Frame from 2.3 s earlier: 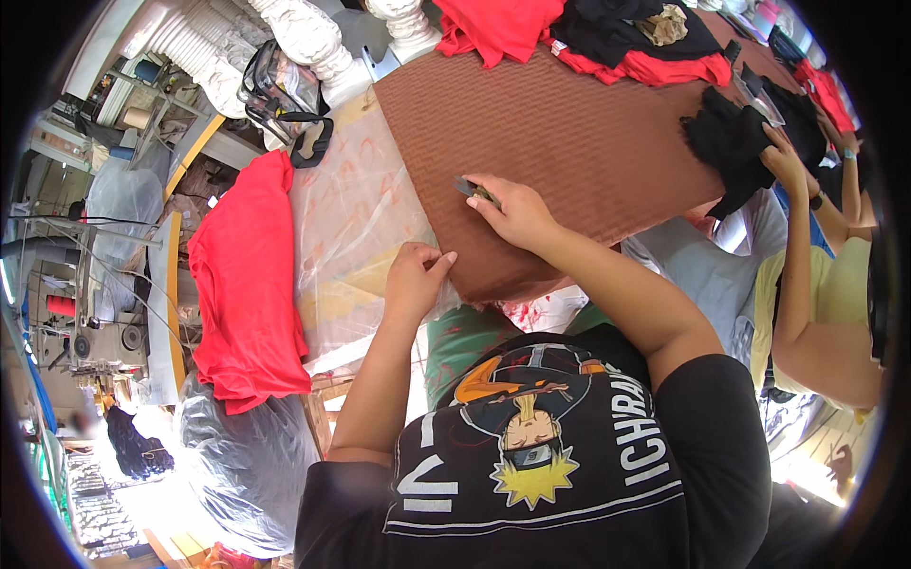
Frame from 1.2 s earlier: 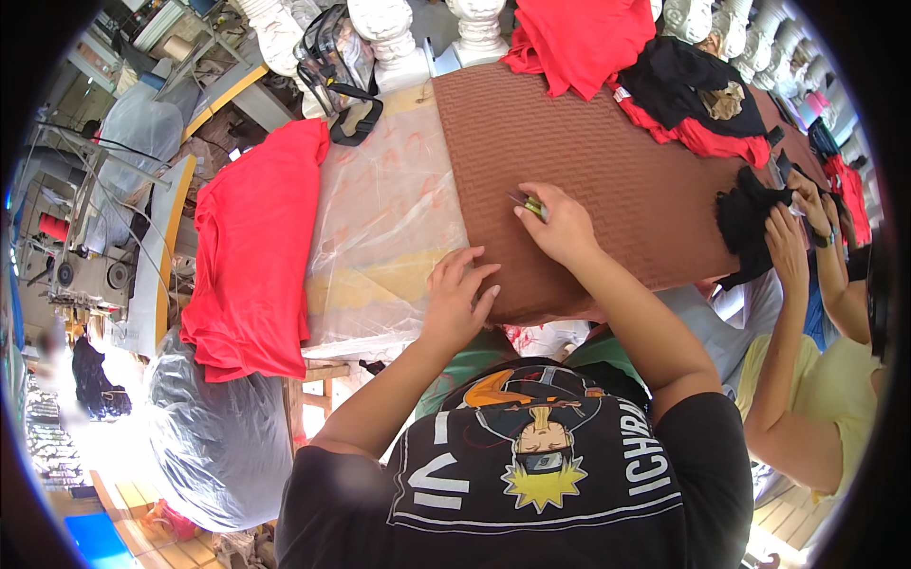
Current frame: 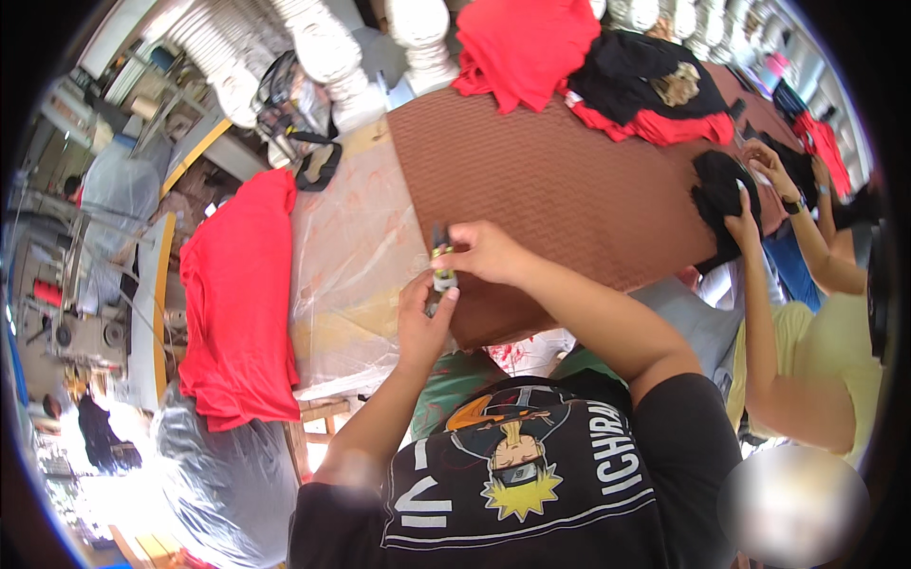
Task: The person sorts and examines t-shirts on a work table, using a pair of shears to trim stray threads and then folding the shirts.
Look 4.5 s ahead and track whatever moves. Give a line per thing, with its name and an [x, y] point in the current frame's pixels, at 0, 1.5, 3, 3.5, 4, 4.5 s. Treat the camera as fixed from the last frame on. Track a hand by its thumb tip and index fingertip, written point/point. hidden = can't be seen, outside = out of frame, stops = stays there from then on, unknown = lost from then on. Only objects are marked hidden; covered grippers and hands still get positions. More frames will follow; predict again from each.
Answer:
yellow-green thread snips: [443, 259] [473, 189] [478, 249] [493, 220] [474, 252] [369, 197]
left hand: [453, 293]/[442, 277] [355, 153]/[318, 148] [448, 261]/[463, 265] [464, 283]/[474, 272] [464, 278]/[471, 263] [380, 200]/[381, 205]
right hand: [436, 264]/[441, 259] [476, 197]/[470, 200] [444, 242]/[428, 264] [477, 218]/[470, 214] [451, 235]/[439, 224] [479, 267]/[476, 245]

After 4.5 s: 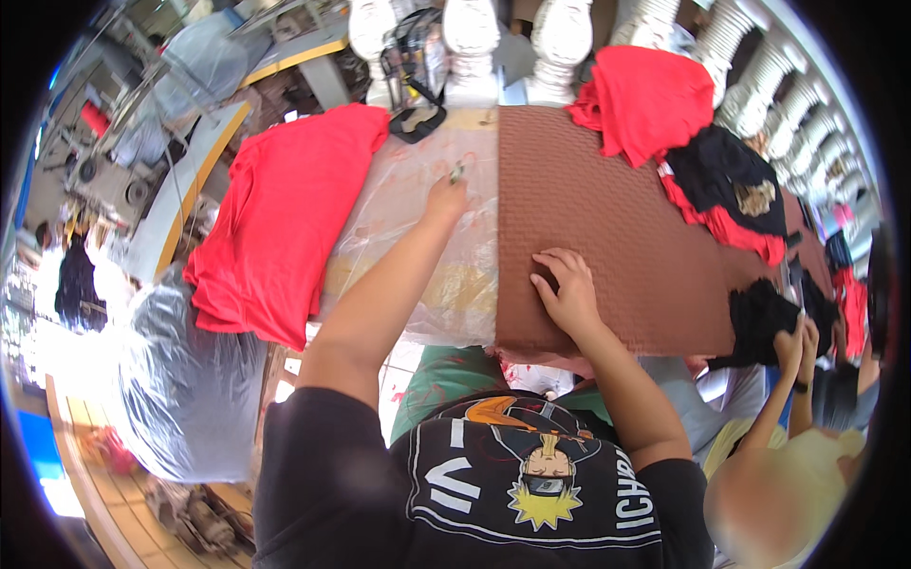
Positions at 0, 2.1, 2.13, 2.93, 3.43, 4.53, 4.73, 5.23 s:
yellow-green thread snips: [457, 172] [459, 151] stops
left hand: [464, 180]/[462, 185] [259, 226]/[256, 219] [257, 226]/[255, 220] [285, 210]/[281, 206] [274, 205]/[269, 206] [384, 330]/[391, 322] [334, 247]/[331, 233] [342, 208]/[338, 210]

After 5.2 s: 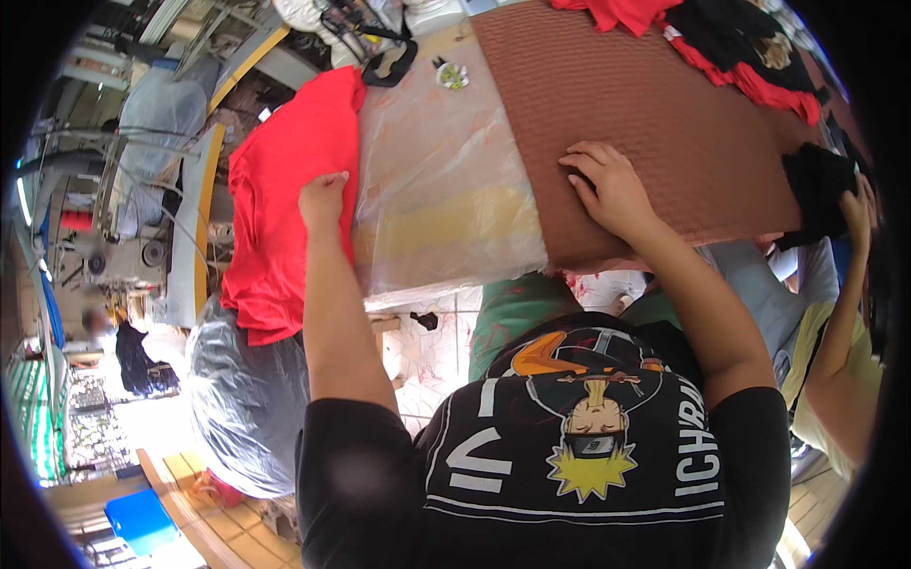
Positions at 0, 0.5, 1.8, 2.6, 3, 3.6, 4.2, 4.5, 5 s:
yellow-green thread snips: [450, 74] [450, 74] [450, 74] [450, 74] [468, 63] [520, 93] [608, 163] [574, 177] [577, 169]
red sleeveless shirt: [292, 192] [292, 192] [304, 198] [346, 185] [377, 185] [385, 197] [393, 197] [393, 197] [386, 200]
left hand: [353, 169]/[351, 172] [362, 263]/[324, 223] [240, 265]/[220, 272] [488, 228]/[479, 206] [457, 228]/[458, 212] [536, 175]/[527, 156] [497, 193]/[493, 172] [581, 229]/[585, 213] [444, 197]/[428, 179]
right hand: [582, 177]/[574, 160] [549, 256]/[539, 238] [496, 263]/[495, 256] [475, 79]/[460, 62] [472, 76]/[472, 67] [594, 116]/[594, 121] [587, 142]/[569, 154] [578, 136]/[536, 154] [555, 186]/[565, 180]

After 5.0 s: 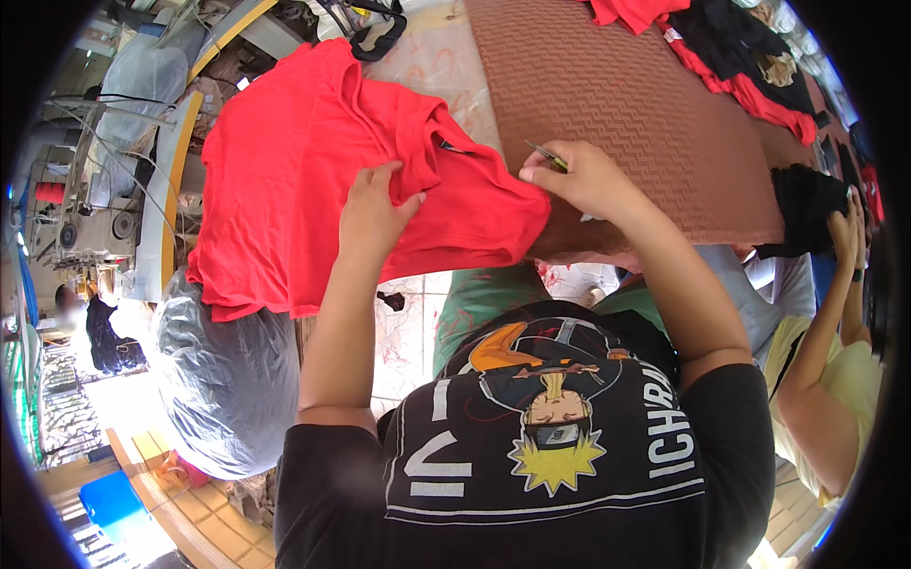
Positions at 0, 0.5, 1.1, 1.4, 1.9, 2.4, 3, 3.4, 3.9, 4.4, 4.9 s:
yellow-green thread snips: [552, 159] [559, 153] [555, 139] [589, 103] [845, 136] outside [594, 110] [789, 71] [778, 32] [739, 155] [749, 170]
red sleeveless shirt: [349, 185] [377, 178] [359, 175] [357, 161] [414, 89] [475, 116] [416, 124] [430, 66] [500, 49] [520, 118] [514, 135]
left hand: [411, 182]/[396, 163] [518, 186]/[493, 146] [491, 228]/[480, 173] [420, 217]/[421, 204] [387, 214]/[385, 195] [269, 141]/[287, 133] [251, 144]/[277, 132] [113, 148]/[135, 115] [143, 66]/[168, 40] [293, 182]/[308, 177] [290, 244]/[298, 240]
right hand: [528, 175]/[538, 170] [529, 168]/[538, 175] [524, 150]/[530, 158] [561, 95]/[564, 109] unknown

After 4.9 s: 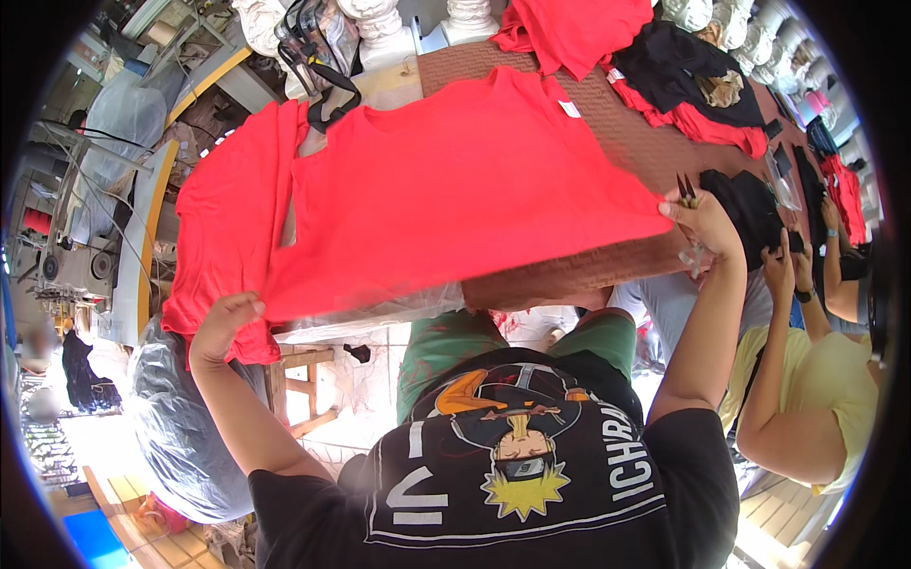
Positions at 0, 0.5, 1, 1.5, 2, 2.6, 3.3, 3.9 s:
yellow-green thread snips: [688, 199] [637, 183] [637, 210] [625, 121] [631, 100] [561, 209] [868, 239] hidden
red sleeveless shirt: [448, 199] [459, 209] [452, 209] [466, 205] [467, 208] [454, 199] [590, 218] [353, 302]
left hand: [257, 300]/[264, 296] [335, 236]/[301, 215] [294, 260]/[288, 263] [365, 254]/[355, 248] [363, 257]/[355, 253] [348, 258]/[326, 230] [327, 189]/[348, 177] [145, 272]/[160, 243]
right hand: [661, 204]/[664, 205] [614, 195]/[630, 189] [611, 239]/[605, 226] [605, 122]/[609, 122] [610, 100]/[624, 102] [545, 241]/[560, 229] [852, 211]/[839, 229] [598, 43]/[583, 73]

